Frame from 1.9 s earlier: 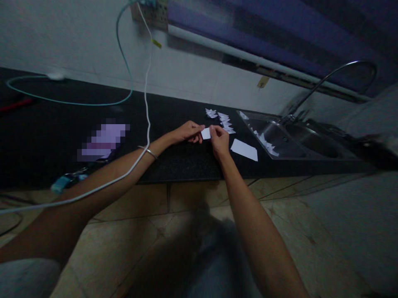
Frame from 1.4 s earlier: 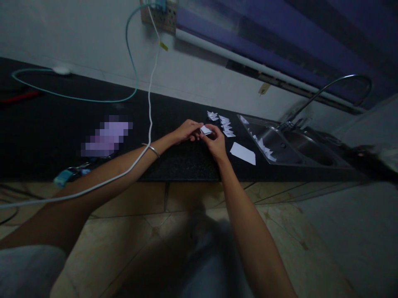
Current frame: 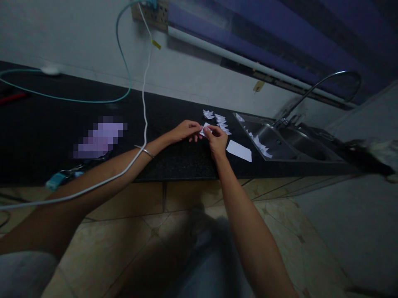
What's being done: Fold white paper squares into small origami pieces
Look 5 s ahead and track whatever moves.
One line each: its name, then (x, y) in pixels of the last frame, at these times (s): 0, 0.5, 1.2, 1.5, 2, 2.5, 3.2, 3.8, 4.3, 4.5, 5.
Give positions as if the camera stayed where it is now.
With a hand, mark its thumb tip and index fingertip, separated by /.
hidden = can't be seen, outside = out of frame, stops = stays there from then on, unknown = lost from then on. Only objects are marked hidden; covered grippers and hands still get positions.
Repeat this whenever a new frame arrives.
left hand: (205, 129)/(203, 135) (204, 131)/(198, 139) (203, 128)/(199, 137) (203, 129)/(200, 137) (204, 132)/(201, 139) (205, 133)/(201, 139) (207, 130)/(204, 137) (203, 123)/(197, 130) (201, 122)/(201, 127) (202, 128)/(201, 126) (203, 129)/(201, 131)

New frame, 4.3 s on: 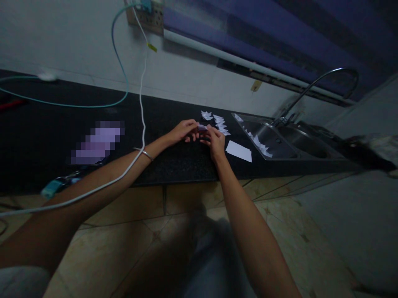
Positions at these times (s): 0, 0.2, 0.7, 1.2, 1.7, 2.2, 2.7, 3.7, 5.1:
small white folded paper: (203, 127) (202, 132) (203, 131) (199, 134) (200, 134) (195, 134) (196, 133) stops
left hand: (200, 123)/(199, 129) (200, 130)/(200, 128) (202, 130)/(200, 133) (200, 128)/(197, 133) (199, 130)/(197, 133) (197, 130)/(196, 133) (199, 130)/(195, 135) (200, 128)/(198, 132) (202, 131)/(199, 141)
right hand: (208, 125)/(203, 128) (206, 131)/(203, 129) (204, 131)/(204, 126) (202, 129)/(202, 130) (203, 130)/(202, 129) (199, 136)/(195, 135) (198, 136)/(194, 136) (194, 135)/(191, 135) (198, 131)/(199, 137)

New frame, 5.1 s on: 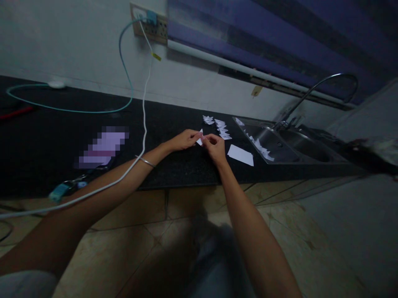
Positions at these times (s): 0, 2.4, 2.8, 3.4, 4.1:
right hand: (201, 136)/(202, 141) (205, 134)/(207, 131) (200, 136)/(199, 131) (200, 138)/(199, 134) (203, 137)/(204, 139)

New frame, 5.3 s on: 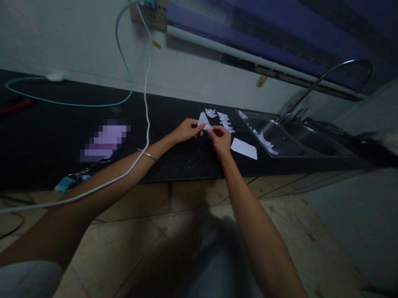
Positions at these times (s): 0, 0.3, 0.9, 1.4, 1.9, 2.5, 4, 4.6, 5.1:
left hand: (207, 125)/(202, 135) (207, 128)/(203, 136) (208, 133)/(203, 141) (207, 130)/(200, 137) (207, 119)/(200, 133) (206, 125)/(202, 135) (205, 125)/(201, 129) (207, 125)/(206, 128) (207, 124)/(207, 124)
right hand: (207, 129)/(209, 130) (208, 129)/(211, 130) (207, 129)/(207, 128) (207, 132)/(200, 128) (204, 133)/(197, 123) (204, 128)/(204, 133) (202, 131)/(204, 134) (206, 126)/(205, 131) (210, 125)/(209, 126)

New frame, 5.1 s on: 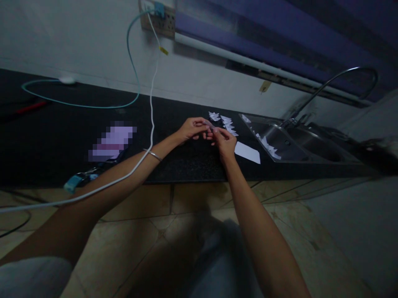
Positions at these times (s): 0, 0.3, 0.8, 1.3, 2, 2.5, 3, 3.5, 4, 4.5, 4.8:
small white folded paper: (210, 126) (212, 126) (211, 128) (211, 128) (208, 127) (210, 128) (209, 128) (206, 126) (204, 131) stops
left hand: (211, 128)/(211, 127) (211, 124)/(211, 126) (210, 125)/(208, 128) (208, 127)/(210, 125) (213, 132)/(208, 137) (210, 124)/(207, 139) (211, 128)/(206, 134) (205, 128)/(202, 128) (203, 131)/(201, 131) (203, 130)/(203, 129) (204, 129)/(205, 127)
right hand: (214, 128)/(213, 129) (216, 128)/(213, 129) (216, 128)/(215, 130) (215, 129)/(215, 130) (213, 130)/(215, 132) (214, 130)/(216, 131) (211, 132)/(214, 131) (213, 131)/(212, 133) (207, 137)/(206, 137) (204, 136)/(204, 138) (205, 136)/(204, 142)

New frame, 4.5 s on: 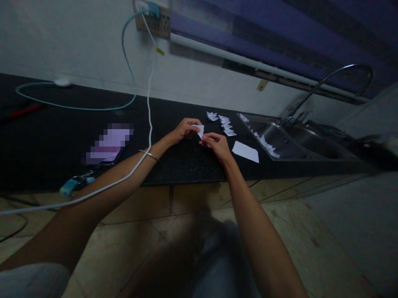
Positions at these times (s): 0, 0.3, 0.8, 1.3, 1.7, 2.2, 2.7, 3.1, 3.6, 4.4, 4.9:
small white folded paper: (200, 130) (202, 131) (203, 128) (205, 126) (204, 125) (204, 125) (204, 126) (203, 126) (203, 127) (211, 125) (201, 126)
left hand: (201, 130)/(201, 129) (202, 129)/(203, 127) (204, 125)/(200, 129) (203, 123)/(201, 127) (206, 126)/(203, 128) (205, 134)/(203, 127) (205, 133)/(204, 128) (206, 133)/(203, 131) (208, 131)/(204, 134) (210, 125)/(207, 133) (206, 122)/(204, 129)
right hand: (202, 137)/(202, 138) (203, 136)/(202, 143) (207, 132)/(206, 134) (206, 133)/(210, 133) (208, 132)/(210, 134) (208, 132)/(210, 133) (206, 133)/(208, 133) (207, 133)/(208, 132) (210, 131)/(209, 132) (214, 132)/(214, 135) (205, 134)/(204, 136)

